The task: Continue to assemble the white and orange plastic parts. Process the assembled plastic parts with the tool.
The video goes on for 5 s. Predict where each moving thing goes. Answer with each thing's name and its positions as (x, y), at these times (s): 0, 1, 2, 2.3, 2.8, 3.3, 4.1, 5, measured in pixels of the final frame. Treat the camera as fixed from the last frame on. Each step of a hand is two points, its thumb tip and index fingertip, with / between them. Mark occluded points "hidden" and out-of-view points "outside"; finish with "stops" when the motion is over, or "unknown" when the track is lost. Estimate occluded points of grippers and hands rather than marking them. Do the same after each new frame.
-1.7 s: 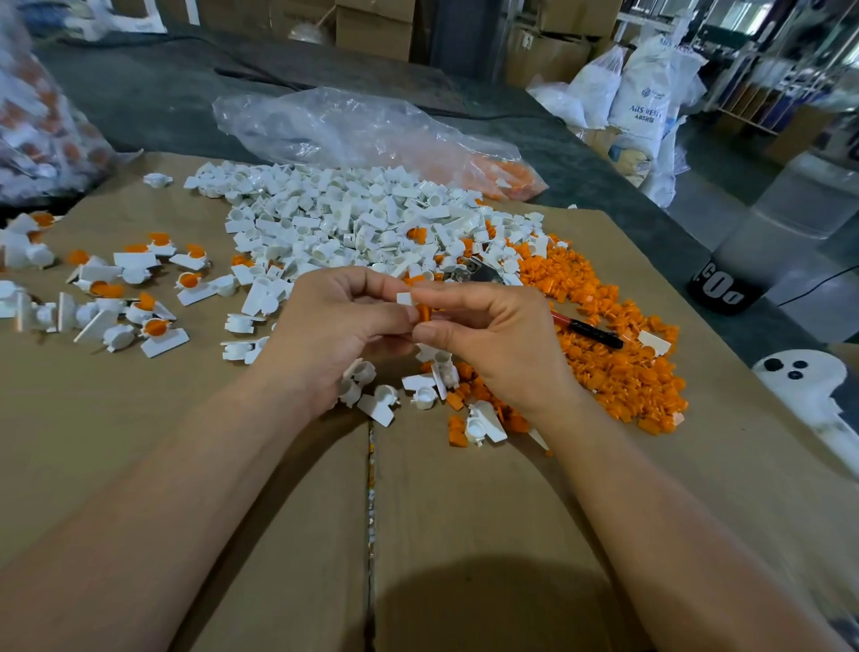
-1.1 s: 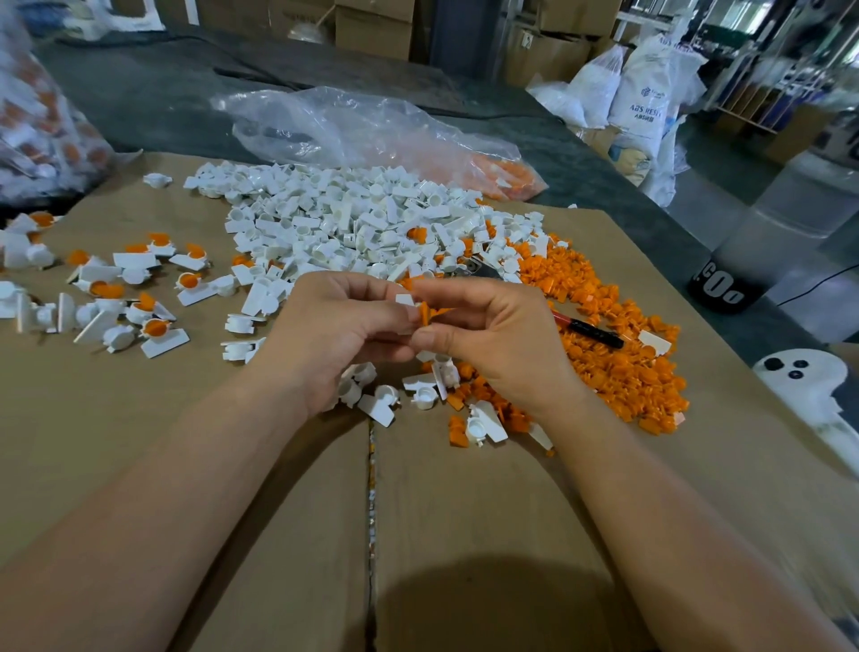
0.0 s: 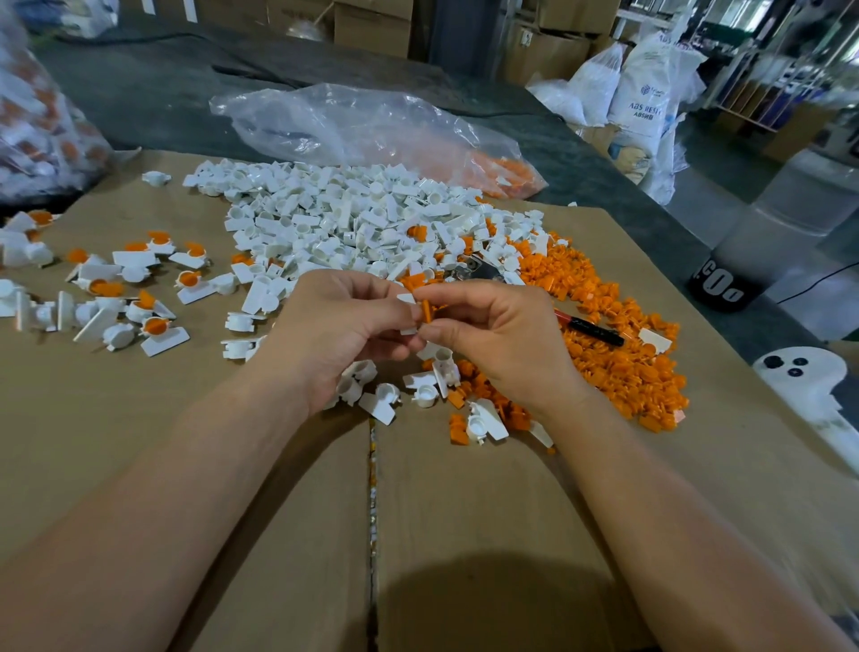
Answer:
pliers with red and black handles: (570, 323) (570, 323) (570, 323) (570, 323) (513, 316) (520, 264) (474, 302) (459, 312)
white plastic part: (407, 300) (409, 296) (409, 306) (401, 294) (396, 285) (381, 269) (373, 256) (363, 265)
orange plastic cap: (427, 311) (429, 307) (427, 317) (420, 302) (413, 288) (396, 267) (389, 252) (379, 262)
left hand: (421, 321)/(417, 314) (426, 318)/(418, 310) (421, 327)/(421, 324) (413, 310)/(409, 307) (408, 296)/(403, 293) (395, 274)/(384, 269) (387, 260)/(381, 257) (376, 270)/(369, 271)
right hand: (420, 327)/(414, 272) (422, 325)/(420, 262) (423, 329)/(422, 277) (444, 300)/(444, 248) (485, 352)/(523, 298) (528, 297)/(518, 246) (481, 322)/(461, 286) (444, 329)/(455, 325)

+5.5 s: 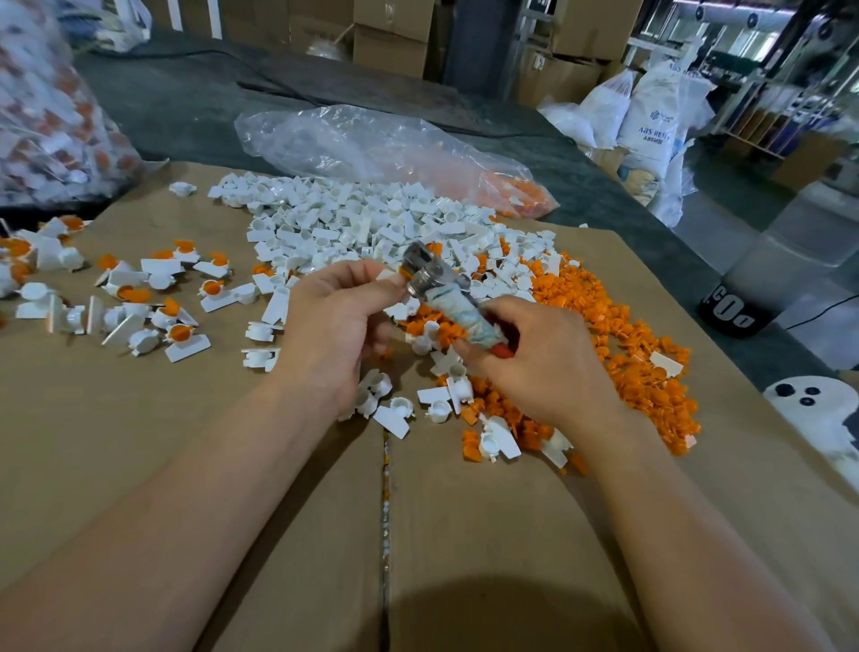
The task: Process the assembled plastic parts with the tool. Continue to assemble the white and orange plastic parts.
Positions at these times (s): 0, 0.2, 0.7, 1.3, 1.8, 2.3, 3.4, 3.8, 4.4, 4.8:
pliers with red and black handles: (474, 320) (509, 300) (533, 319) (527, 327) (526, 322) (603, 342) stops
white plastic part: (389, 277) (407, 292) (209, 233) hidden hidden hidden hidden hidden hidden hidden
orange plastic cap: (404, 273) (405, 273) (189, 227) hidden hidden hidden hidden hidden hidden hidden
white plastic part: hidden hidden hidden hidden hidden (354, 317) (418, 309) (429, 298) (443, 308) (446, 314)
orange plastic cap: hidden hidden hidden hidden hidden hidden (479, 315) (443, 312) (457, 313) (457, 318)
left hand: (403, 281)/(395, 281) (400, 281)/(398, 280) (209, 234)/(223, 240) (334, 297)/(332, 284) (335, 303)/(345, 313) (350, 298)/(347, 285) (421, 324)/(424, 314) (428, 310)/(424, 314) (447, 326)/(456, 297) (450, 337)/(457, 300)
right hand: (447, 337)/(468, 335) (475, 317)/(499, 291) (498, 334)/(541, 293) (489, 348)/(537, 305) (492, 325)/(535, 297) (483, 315)/(480, 314) (457, 321)/(473, 310) (439, 313)/(438, 306) (459, 307)/(455, 312) (454, 315)/(457, 331)

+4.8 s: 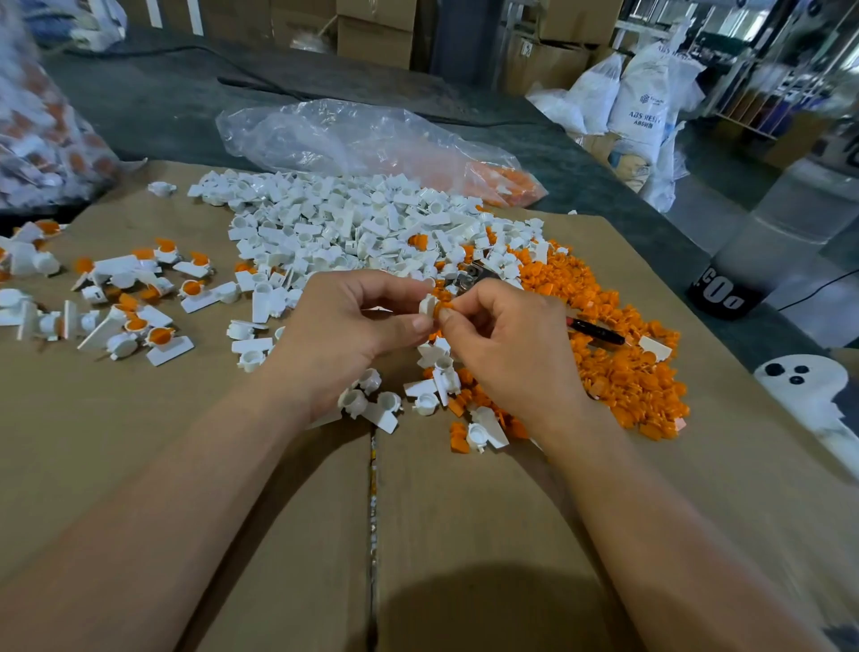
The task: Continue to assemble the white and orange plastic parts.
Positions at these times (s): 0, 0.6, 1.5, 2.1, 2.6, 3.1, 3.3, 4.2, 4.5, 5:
pliers with red and black handles: (580, 325) (580, 325) (580, 325) (580, 325) (580, 325) (580, 325) (580, 325) (580, 325) (580, 325) (513, 319)
white plastic part: (428, 305) (416, 295) (411, 303) (408, 307) (411, 311) (410, 305) (412, 306) (411, 310) (408, 307) (397, 297)
orange plastic cap: (440, 309) (431, 307) (428, 314) (426, 317) (429, 321) (429, 318) (430, 318) (429, 322) (426, 319) (413, 305)
left hand: (433, 328)/(439, 291) (421, 311)/(436, 291) (423, 321)/(416, 320) (421, 327)/(411, 321) (425, 333)/(417, 326) (426, 326)/(420, 319) (428, 326)/(420, 319) (427, 329)/(418, 326) (421, 328)/(414, 323) (408, 316)/(400, 317)
right hand: (437, 306)/(441, 322) (416, 313)/(434, 300) (410, 336)/(422, 282) (418, 333)/(417, 275) (420, 333)/(419, 284) (422, 333)/(425, 270) (424, 333)/(427, 276) (421, 329)/(417, 291) (415, 336)/(414, 274) (501, 350)/(534, 292)

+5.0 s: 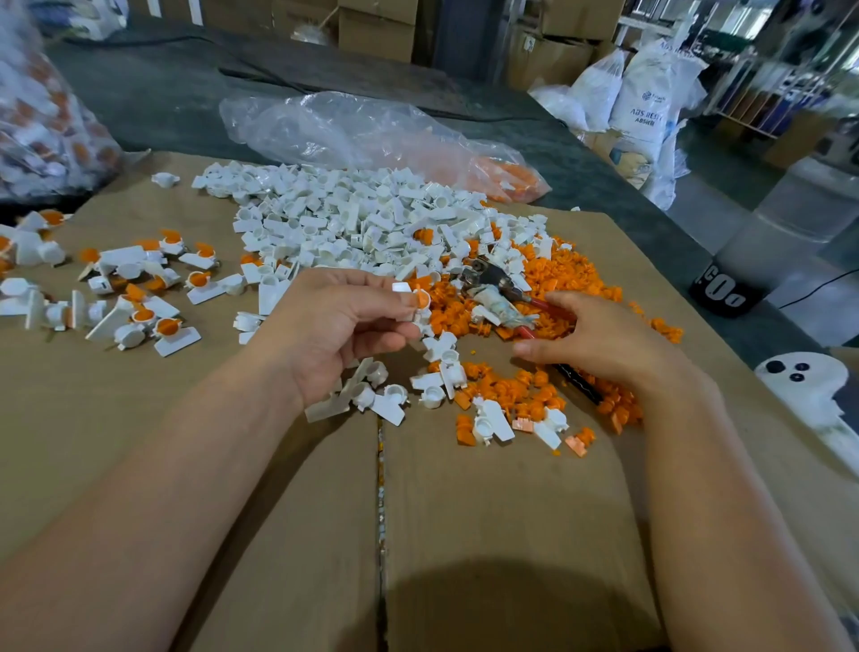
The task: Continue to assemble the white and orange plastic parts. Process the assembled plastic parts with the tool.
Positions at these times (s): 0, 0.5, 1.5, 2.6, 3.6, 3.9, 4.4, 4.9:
pliers with red and black handles: (519, 313) (527, 303) (471, 295) (455, 309) (520, 309) (517, 309) (517, 306) (586, 322)
white plastic part: (405, 290) (407, 293) (372, 245) (364, 258) hidden hidden hidden hidden
orange plastic cap: (421, 298) (424, 304) (391, 245) (380, 258) hidden hidden hidden hidden
white plastic part: hidden hidden hidden hidden hidden (294, 286) (303, 286) (394, 281)
left hand: (416, 309)/(408, 310) (418, 314)/(408, 306) (388, 247)/(384, 248) (383, 265)/(376, 264) (256, 231)/(259, 223) (295, 293)/(289, 267) (288, 267)/(292, 259) (391, 293)/(402, 251)
right hand: (506, 344)/(538, 288) (532, 331)/(545, 276) (464, 314)/(464, 267) (439, 328)/(466, 339) (486, 334)/(530, 284) (485, 334)/(530, 283) (484, 313)/(531, 283) (464, 321)/(465, 298)

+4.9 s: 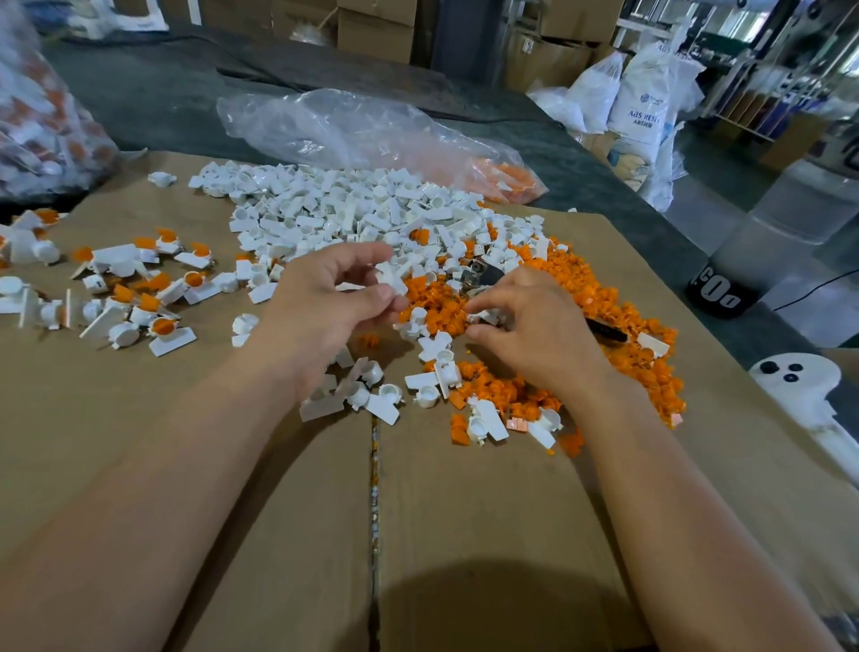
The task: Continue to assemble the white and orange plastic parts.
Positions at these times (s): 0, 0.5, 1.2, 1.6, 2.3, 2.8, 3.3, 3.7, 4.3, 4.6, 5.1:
white plastic part: (389, 281) (410, 300) (416, 309) (420, 296) (414, 304) (419, 298) (419, 298) (413, 296) stops
orange plastic cap: hidden hidden (447, 292) (440, 295) (435, 295) (430, 306) stops
left hand: (386, 293)/(397, 251) (413, 323)/(416, 284) (411, 319)/(429, 298) (409, 300)/(425, 281) (422, 313)/(409, 315) (426, 312)/(419, 310) (424, 309)/(421, 307) (419, 312)/(416, 308) (424, 324)/(418, 319) (420, 324)/(417, 319) (421, 316)/(415, 314)
right hand: (460, 321)/(461, 298) (474, 312)/(470, 312) (445, 289)/(442, 277) (437, 295)/(434, 286) (433, 294)/(434, 283) (432, 298)/(437, 306) (426, 301)/(433, 319) (419, 317)/(418, 263) (416, 326)/(419, 265) (421, 326)/(421, 269) (422, 332)/(420, 268)

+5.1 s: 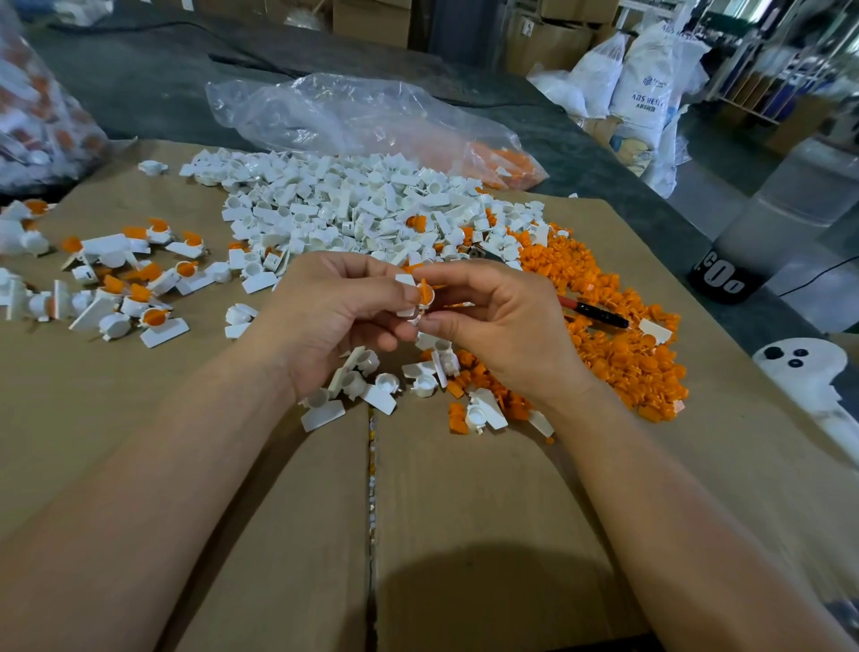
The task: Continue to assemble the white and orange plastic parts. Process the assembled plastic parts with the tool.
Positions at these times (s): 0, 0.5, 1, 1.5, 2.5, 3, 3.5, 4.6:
pliers with red and black handles: (572, 305) (572, 305) (572, 305) (572, 305) (572, 305) (519, 302) (531, 238) (453, 297)
white plastic part: (407, 282) (411, 286) (411, 286) (414, 282) (409, 285) (397, 273) (373, 250) (353, 243)
orange plastic cap: (424, 293) (431, 296) (432, 298) (431, 295) (426, 297) (415, 279) (391, 252) (370, 240)
left hand: (418, 303)/(411, 301) (430, 310)/(421, 303) (425, 304)/(421, 303) (426, 299)/(422, 293) (418, 302)/(414, 301) (410, 287)/(405, 286) (388, 261)/(380, 258) (371, 249)/(370, 249)
right hand: (419, 320)/(415, 254) (421, 311)/(422, 255) (422, 311)/(422, 266) (432, 292)/(418, 261) (421, 300)/(423, 235) (500, 346)/(537, 287) (538, 277)/(518, 249) (462, 322)/(448, 303)

